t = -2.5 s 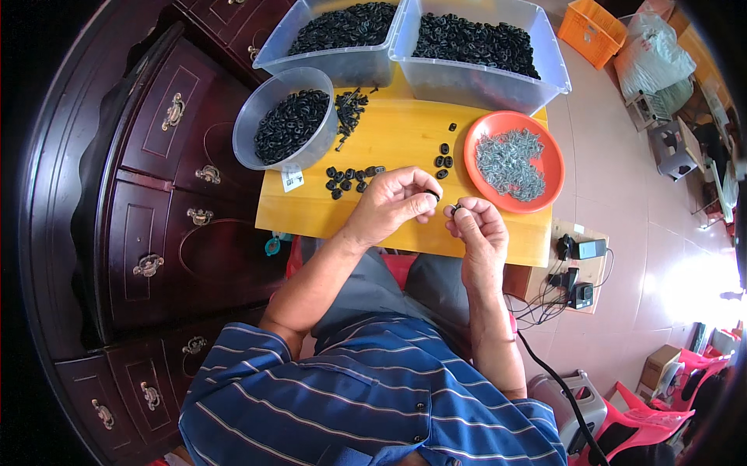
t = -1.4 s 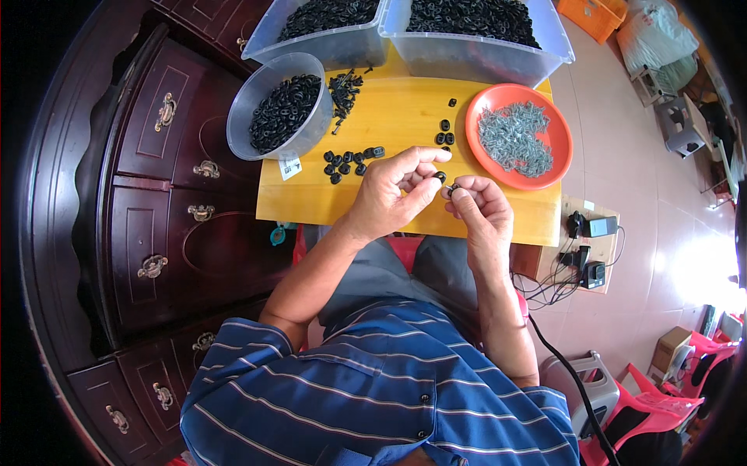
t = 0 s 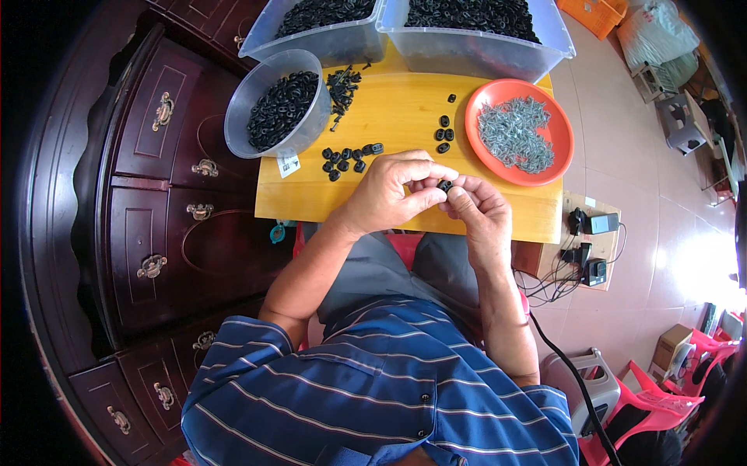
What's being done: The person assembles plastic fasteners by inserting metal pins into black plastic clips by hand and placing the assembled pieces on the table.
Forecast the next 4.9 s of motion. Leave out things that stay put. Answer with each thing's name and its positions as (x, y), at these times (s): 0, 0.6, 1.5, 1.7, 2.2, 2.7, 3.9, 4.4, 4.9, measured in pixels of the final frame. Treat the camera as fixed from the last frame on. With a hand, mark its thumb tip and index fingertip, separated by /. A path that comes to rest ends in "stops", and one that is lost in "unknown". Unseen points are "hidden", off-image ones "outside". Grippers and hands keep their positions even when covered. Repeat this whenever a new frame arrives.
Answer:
black plastic clip half: (445, 185) (453, 185) (452, 193) (451, 191) (380, 161) hidden hidden hidden (367, 160)
black clip half with metal pin: (448, 188) (454, 186) (453, 193) (452, 191) (380, 161) hidden hidden hidden (367, 160)
black plastic clip half: (452, 98) (452, 98) (452, 98) (452, 98) (452, 98) (452, 98) hidden hidden (447, 187)
left hand: (440, 195)/(451, 178) (451, 194)/(458, 168) (451, 195)/(455, 179) (450, 196)/(453, 178) (384, 167)/(382, 154) (439, 112)/(436, 104) (457, 119)/(458, 120) (476, 160)/(477, 164) (493, 177)/(503, 162)
right hand: (454, 189)/(451, 183) (466, 183)/(455, 182) (466, 188)/(457, 190) (464, 186)/(455, 189) (441, 198)/(441, 187) (438, 199)/(437, 193) (457, 186)/(456, 178) (483, 180)/(482, 182) (464, 191)/(472, 190)

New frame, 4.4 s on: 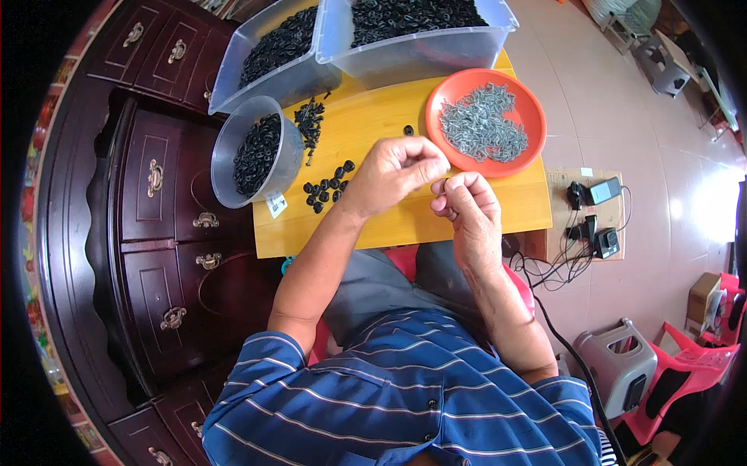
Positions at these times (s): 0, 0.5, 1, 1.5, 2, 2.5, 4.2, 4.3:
black plastic clip half: hidden (422, 196) (422, 196) (432, 192) (439, 192) (444, 186) (428, 194) (427, 194)
small metal pin: hidden hidden hidden hidden hidden (435, 185) (413, 197) (413, 197)
left hand: (440, 165)/(443, 168) (468, 175)/(475, 157) (468, 179)/(471, 163) (463, 177)/(462, 163) (463, 184)/(466, 169) (437, 173)/(431, 167) (405, 200)/(407, 181) (405, 201)/(407, 181)
right hand: (451, 183)/(451, 185) (432, 199)/(440, 196) (429, 199)/(435, 194) (434, 196)/(439, 191) (440, 195)/(445, 189) (442, 189)/(439, 179) (427, 198)/(425, 187) (426, 199)/(425, 187)

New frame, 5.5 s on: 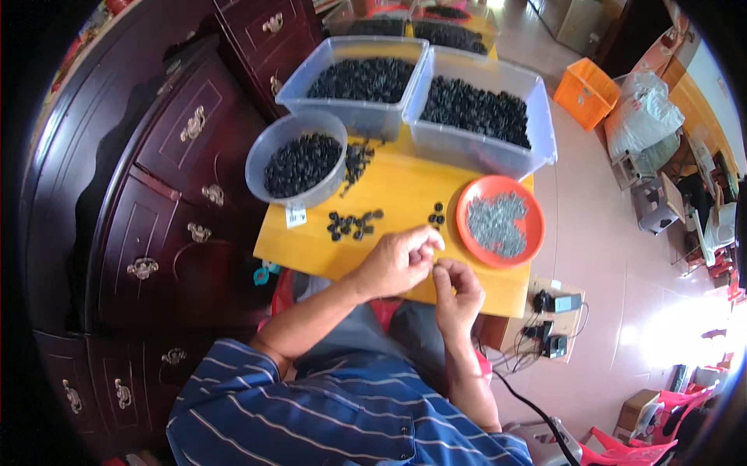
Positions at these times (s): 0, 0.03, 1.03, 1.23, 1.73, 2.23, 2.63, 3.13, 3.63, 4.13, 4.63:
black plastic clip half: (437, 264) (436, 266) (456, 260) (457, 260) (458, 260) (451, 261) (445, 262) (445, 262) (471, 257) (464, 258) (445, 262)
black plastic clip half: (435, 227) (435, 227) hidden hidden (444, 256) (441, 252) (437, 252) (436, 253) (460, 290) (443, 283) (431, 254)
small metal pin: hidden hidden hidden hidden hidden (446, 261) (441, 264) (441, 264) (468, 254) (463, 254) (440, 264)
left hand: (427, 262)/(435, 250) (427, 262)/(435, 249) (432, 238)/(431, 230) (434, 241)/(439, 237) (441, 262)/(453, 251) (438, 261)/(447, 247) (434, 262)/(445, 248) (432, 260)/(444, 247) (457, 293)/(460, 285) (439, 287)/(451, 277) (431, 262)/(437, 247)
right hand: (439, 272)/(441, 267) (439, 271)/(441, 267) (460, 263)/(461, 257) (461, 263)/(461, 258) (463, 261)/(461, 258) (456, 262)/(455, 259) (451, 262)/(451, 259) (452, 263)/(453, 258) (475, 260)/(474, 258) (472, 260)/(470, 257) (450, 264)/(450, 260)

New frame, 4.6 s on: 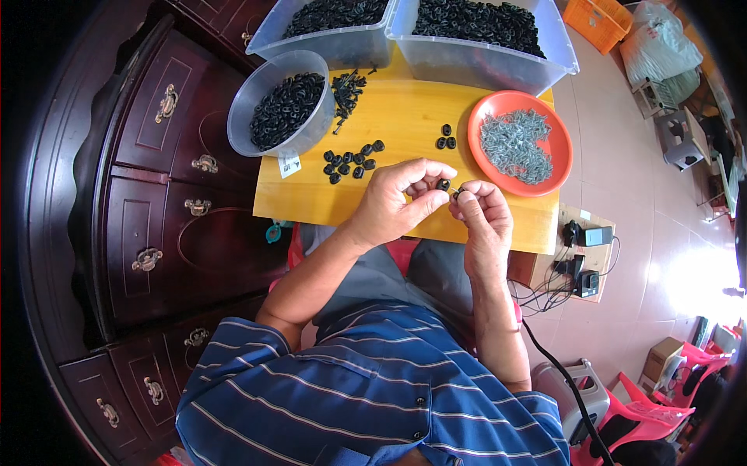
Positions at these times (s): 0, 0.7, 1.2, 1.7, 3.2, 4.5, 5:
bunch of assembled black fasteners: (350, 162) (350, 162) (350, 162) (350, 162) (350, 162) (361, 163) (390, 176)
left hand: (443, 194)/(449, 175) (446, 199)/(454, 181) (445, 206)/(454, 188) (448, 204)/(455, 190) (450, 205)/(454, 184) (379, 178)/(365, 137) (401, 185)/(407, 152)
right hand: (466, 195)/(465, 189) (460, 197)/(461, 189) (454, 198)/(452, 192) (460, 195)/(455, 194) (465, 195)/(453, 193) (381, 207)/(346, 221) (381, 205)/(345, 222)

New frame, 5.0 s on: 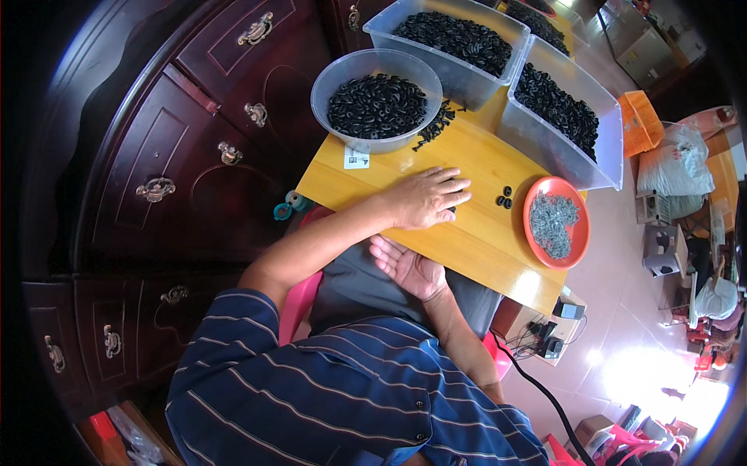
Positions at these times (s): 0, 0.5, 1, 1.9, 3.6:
bunch of assembled black fasteners: (449, 210) hidden hidden (508, 74) hidden
left hand: (453, 220)/(468, 195) (432, 263)/(446, 244) (414, 284)/(429, 273) (382, 228)/(388, 221) unknown
right hand: (422, 229)/(383, 232) (427, 233)/(399, 228) (421, 242)/(399, 237) (524, 64)/(501, 47) (438, 233)/(428, 226)

